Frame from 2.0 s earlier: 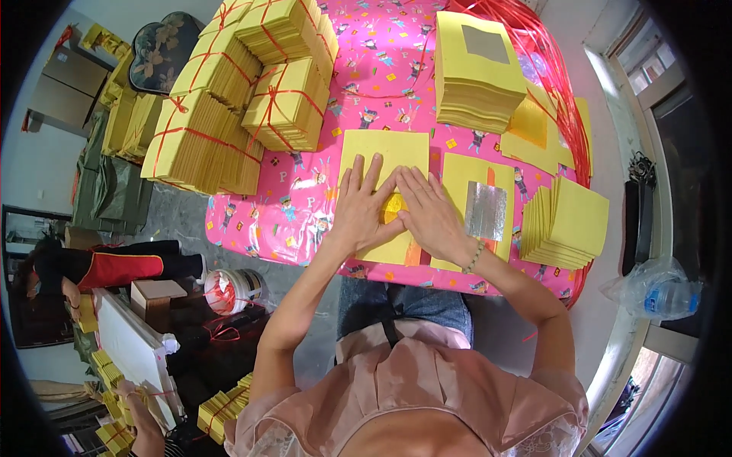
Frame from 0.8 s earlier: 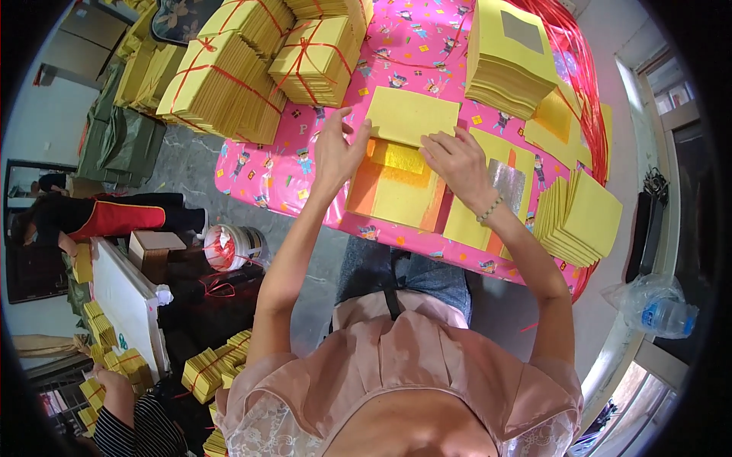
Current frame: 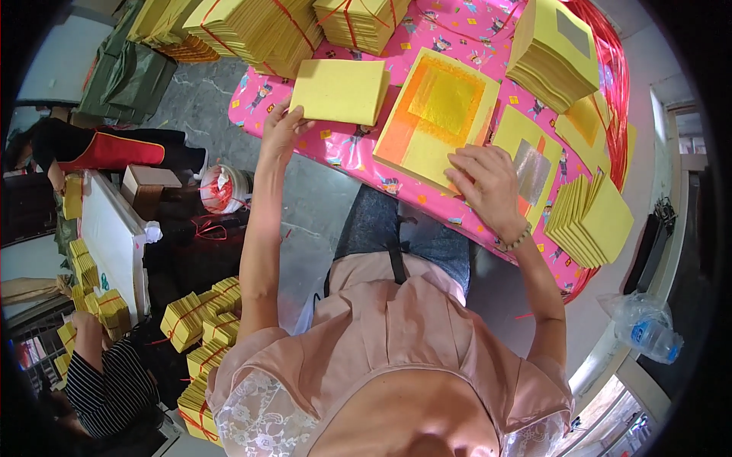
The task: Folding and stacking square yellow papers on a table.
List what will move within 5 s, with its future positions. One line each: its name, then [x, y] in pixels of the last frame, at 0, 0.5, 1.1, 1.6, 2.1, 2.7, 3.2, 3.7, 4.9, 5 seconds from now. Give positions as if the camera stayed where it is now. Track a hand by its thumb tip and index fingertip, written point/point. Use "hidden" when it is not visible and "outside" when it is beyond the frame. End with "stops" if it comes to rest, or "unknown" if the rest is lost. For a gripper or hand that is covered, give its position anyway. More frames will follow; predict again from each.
bunch of yellow gold-foil papers: [339, 91] [347, 105] [338, 102] stops
bunch of yellow gold-foil papers: [439, 118] [439, 118] [437, 119] [438, 118] [440, 115] [452, 96] [459, 81] [459, 80] [463, 74] [464, 75]
left hand: [300, 103]/[300, 94] [310, 110]/[306, 104] [380, 144]/[376, 112] [397, 162]/[400, 138] [400, 165]/[401, 138] [410, 138]/[407, 111] [452, 138]/[463, 96] [456, 137]/[459, 95] [452, 137]/[453, 98] [452, 137]/[454, 99]
right hand: [452, 175]/[457, 158] [447, 188]/[452, 172] [454, 171]/[453, 169] [453, 167]/[453, 168] [453, 165]/[453, 166] [455, 148]/[463, 142] [472, 79]/[480, 77] [456, 70]/[459, 67] [463, 101]/[466, 79] [456, 132]/[460, 101]

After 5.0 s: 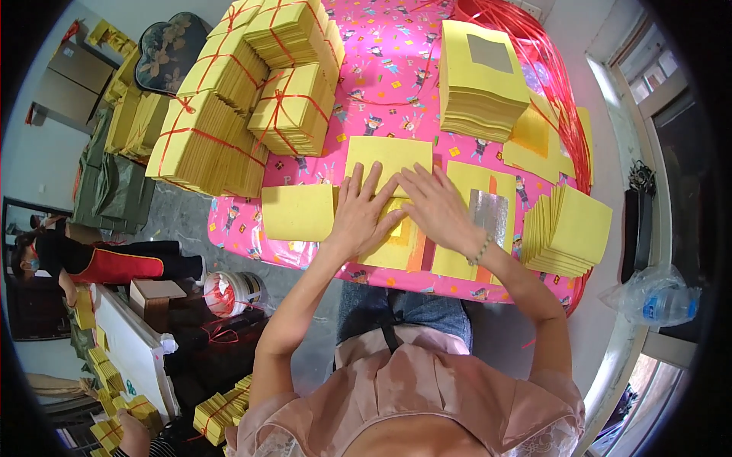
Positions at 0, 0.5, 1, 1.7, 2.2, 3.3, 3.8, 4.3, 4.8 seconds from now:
bunch of yellow gold-foil papers: [388, 163] [391, 166] [390, 167] [385, 166] [341, 188] [307, 209] [302, 215] [296, 213] [296, 213]
bunch of yellow gold-foil papers: [391, 238] [391, 238] [391, 238] [391, 238] [391, 238] [391, 238] [391, 238] [391, 238] [380, 201]
left hand: [403, 213]/[396, 176] [399, 215]/[397, 178] [387, 225]/[385, 183] [365, 188]/[338, 156] [325, 194]/[303, 174] [293, 218]/[281, 210] [321, 217]/[309, 196] [333, 224]/[330, 202] [349, 247]/[343, 219]
right hand: [406, 208]/[401, 177] [403, 233]/[401, 189] [403, 232]/[400, 191] [412, 189]/[412, 178] [396, 216]/[389, 201] [415, 221]/[410, 212] [415, 223]/[410, 212] [405, 264]/[403, 243] [405, 247]/[408, 244]

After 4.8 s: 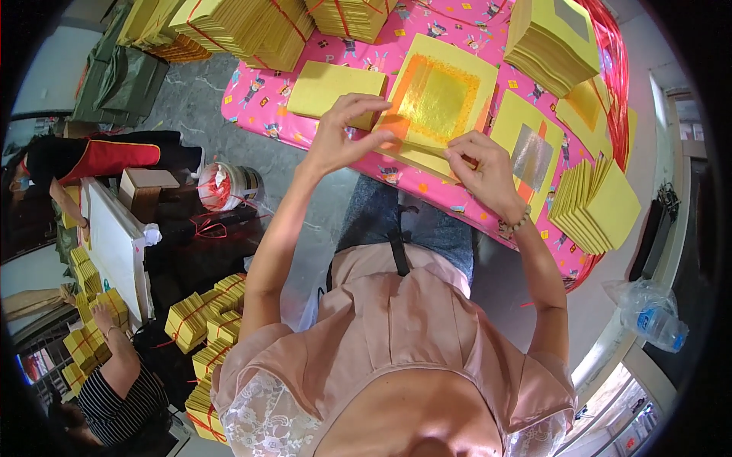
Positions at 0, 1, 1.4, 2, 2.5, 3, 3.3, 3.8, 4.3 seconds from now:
bunch of yellow gold-foil papers: [436, 99] [453, 71] [452, 69] [453, 70] [455, 69] [455, 71] [454, 70] [453, 65] [417, 68]
left hand: [389, 138]/[389, 107] [456, 124]/[463, 78] [457, 121]/[464, 75] [456, 122]/[461, 81] [453, 126]/[457, 82] [439, 129]/[445, 84] [436, 127]/[440, 83] [410, 77]/[387, 43] [398, 82]/[349, 59]
right hand: [449, 154]/[452, 153] [475, 54]/[481, 56] [459, 52]/[458, 54] [461, 58]/[461, 50] [452, 133]/[456, 101] [445, 144]/[459, 104] [446, 141]/[457, 103] [464, 107]/[467, 93] [459, 120]/[460, 105]

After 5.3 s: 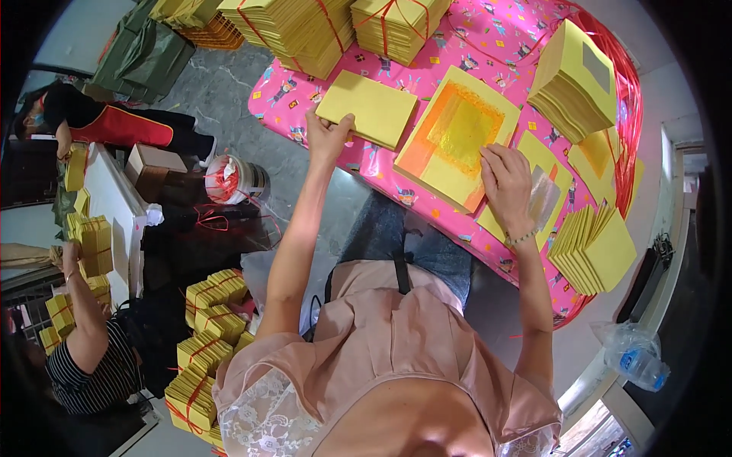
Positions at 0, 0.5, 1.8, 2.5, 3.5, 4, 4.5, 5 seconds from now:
bunch of yellow gold-foil papers: [456, 137] [456, 137] [459, 136] [462, 135] [470, 110] stops
left hand: [352, 115]/[326, 104] [353, 121]/[312, 107] [405, 179]/[418, 153] [424, 160]/[432, 143] [476, 157]/[486, 115] [475, 160]/[484, 118] [473, 161]/[480, 120] unknown
right hand: [486, 162]/[486, 150] [485, 168]/[487, 157] [467, 195]/[474, 195] [469, 194]/[475, 183] [494, 90]/[495, 90] [484, 93]/[484, 89] [486, 121]/[490, 100] [462, 175]/[481, 133]

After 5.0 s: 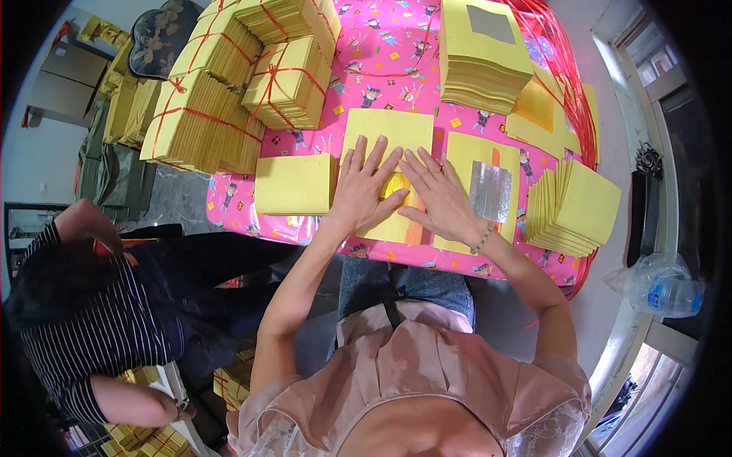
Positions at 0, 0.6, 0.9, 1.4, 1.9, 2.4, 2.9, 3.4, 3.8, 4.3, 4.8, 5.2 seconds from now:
bunch of yellow gold-foil papers: [388, 138] [388, 138] [386, 138] [383, 135] [380, 142] [290, 176] [296, 183] stops
bunch of yellow gold-foil papers: [390, 217] [390, 217] [390, 217] [390, 217] [390, 217] [390, 217] [390, 217] [390, 217] [390, 217] [390, 217] [390, 217] [374, 179]
right hand: [403, 208]/[403, 160] [401, 211]/[398, 168] [408, 190]/[400, 159] [412, 162]/[410, 151] [422, 158]/[420, 135] [322, 146]/[317, 126] [320, 162]/[318, 145] [326, 161]/[320, 143] [321, 159]/[317, 144] [394, 227]/[393, 206] [404, 234]/[405, 219] [406, 220]/[406, 217]

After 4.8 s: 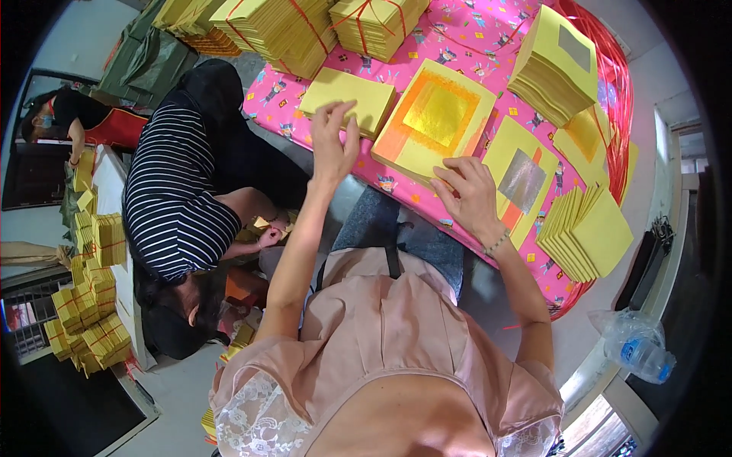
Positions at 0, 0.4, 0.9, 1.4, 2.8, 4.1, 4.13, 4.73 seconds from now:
bunch of yellow gold-foil papers: [435, 122] [433, 119] [434, 122] [433, 120] [440, 116] [451, 96] stops
left hand: [354, 122]/[351, 104] [391, 167]/[372, 139] [405, 169]/[380, 135] [406, 164]/[379, 127] [412, 160]/[393, 118] [456, 151]/[462, 106] stops
right hand: [435, 184]/[441, 171] [441, 172]/[442, 171] [442, 170]/[447, 170] [448, 164]/[450, 168] [449, 164]/[449, 169] [468, 79]/[470, 79] [466, 79]/[467, 79] [459, 81]/[460, 78]

